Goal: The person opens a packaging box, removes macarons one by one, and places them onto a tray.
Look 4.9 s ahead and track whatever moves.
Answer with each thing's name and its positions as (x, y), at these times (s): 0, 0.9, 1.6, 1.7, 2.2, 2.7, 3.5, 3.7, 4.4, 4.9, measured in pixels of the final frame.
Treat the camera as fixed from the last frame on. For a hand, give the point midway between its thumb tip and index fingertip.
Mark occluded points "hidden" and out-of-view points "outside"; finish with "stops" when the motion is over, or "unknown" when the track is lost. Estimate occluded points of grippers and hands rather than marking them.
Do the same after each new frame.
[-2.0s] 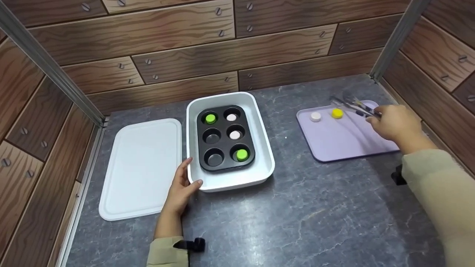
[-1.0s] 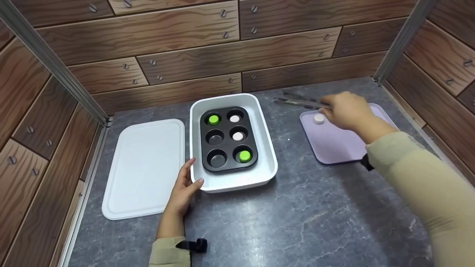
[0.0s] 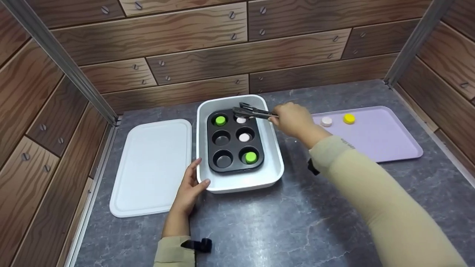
metal tongs: (257, 113) (235, 117) (230, 119) (229, 119) (229, 119) (227, 119) (229, 116) (232, 114) (252, 113) (270, 104)
green macaron: (220, 120) (220, 120) (220, 120) (220, 120) (224, 119) (224, 119) (219, 116) (221, 114) (239, 111) (257, 100)
right hand: (279, 123) (258, 128) (248, 129) (248, 129) (247, 129) (248, 130) (249, 127) (254, 125) (272, 125) (292, 118)

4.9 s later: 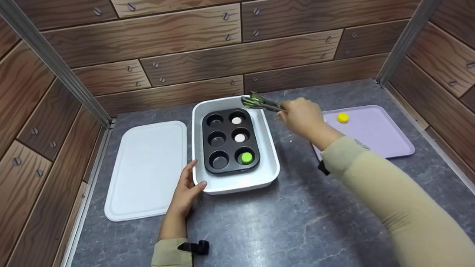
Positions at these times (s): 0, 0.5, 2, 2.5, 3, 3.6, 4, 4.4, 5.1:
metal tongs: (265, 105) (299, 101) (376, 106) (378, 115) (381, 115) (379, 110) (361, 113) (335, 117) (296, 139)
green macaron: (252, 101) (285, 97) (364, 101) (365, 111) stops
right hand: (287, 117) (319, 115) (392, 121) (396, 131) (397, 131) (395, 127) (377, 130) (351, 132) (317, 149)

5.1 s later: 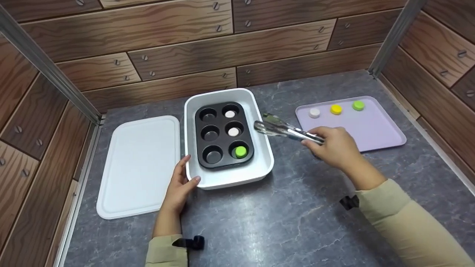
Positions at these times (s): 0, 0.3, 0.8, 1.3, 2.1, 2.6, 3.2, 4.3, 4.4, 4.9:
metal tongs: (289, 131) (274, 140) (262, 149) (260, 149) (253, 152) (255, 152) (257, 151) (306, 132) (311, 132) (329, 132)
green macaron: (240, 151) (240, 151) (240, 151) (240, 151) (240, 151) (239, 150) (238, 146) (284, 124) (290, 123) (310, 125)
right hand: (311, 141) (295, 148) (283, 156) (280, 156) (277, 162) (278, 165) (279, 162) (324, 148) (328, 147) (346, 148)

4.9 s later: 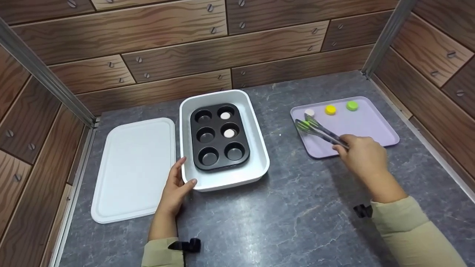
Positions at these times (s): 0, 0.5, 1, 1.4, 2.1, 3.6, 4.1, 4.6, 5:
metal tongs: (324, 132) (332, 136) (335, 137) (337, 141) (330, 134) (257, 130) (250, 131) (244, 129) (242, 129)
green macaron: (305, 125) (316, 129) (318, 131) (319, 134) stops
right hand: (341, 148) (350, 151) (353, 153) (354, 156) (349, 149) (277, 140) (271, 140) (266, 137) (265, 137)

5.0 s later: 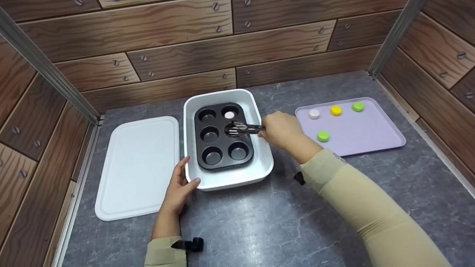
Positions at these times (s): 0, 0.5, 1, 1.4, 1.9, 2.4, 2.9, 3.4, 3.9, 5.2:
metal tongs: (246, 129) (245, 130) (246, 131) (249, 131) (264, 132) (289, 129) (323, 122) (346, 128) (359, 131) (363, 139)
pale pink macaron: (233, 131) (233, 131) (232, 130) (234, 130) (246, 129) (269, 122) (302, 115) (326, 121) (340, 123) (347, 134)
right hand: (269, 137) (266, 141) (267, 143) (270, 143) (285, 144) (311, 144) (343, 138) (364, 144) (377, 147) (383, 154)

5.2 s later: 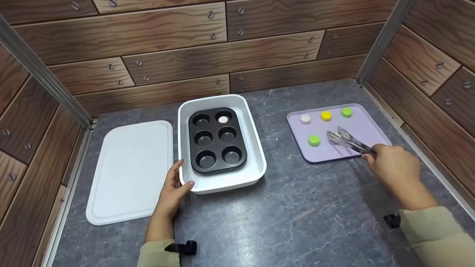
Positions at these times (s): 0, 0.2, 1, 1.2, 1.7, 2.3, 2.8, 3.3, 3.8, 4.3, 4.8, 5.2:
metal tongs: (352, 142) (355, 136) (319, 108) (302, 101) (268, 92) (240, 102) (236, 112) (235, 114) (235, 115) (235, 113) (242, 109) (256, 102)
pale pink macaron: (223, 119) (223, 119) (223, 119) (223, 119) (223, 119) (223, 119) (223, 119) (223, 119) (223, 117) (223, 116) (228, 109) (238, 101)
right hand: (370, 157) (372, 152) (338, 124) (323, 119) (287, 108) (260, 114) (256, 123) (256, 124) (254, 125) (255, 124) (262, 118) (275, 113)

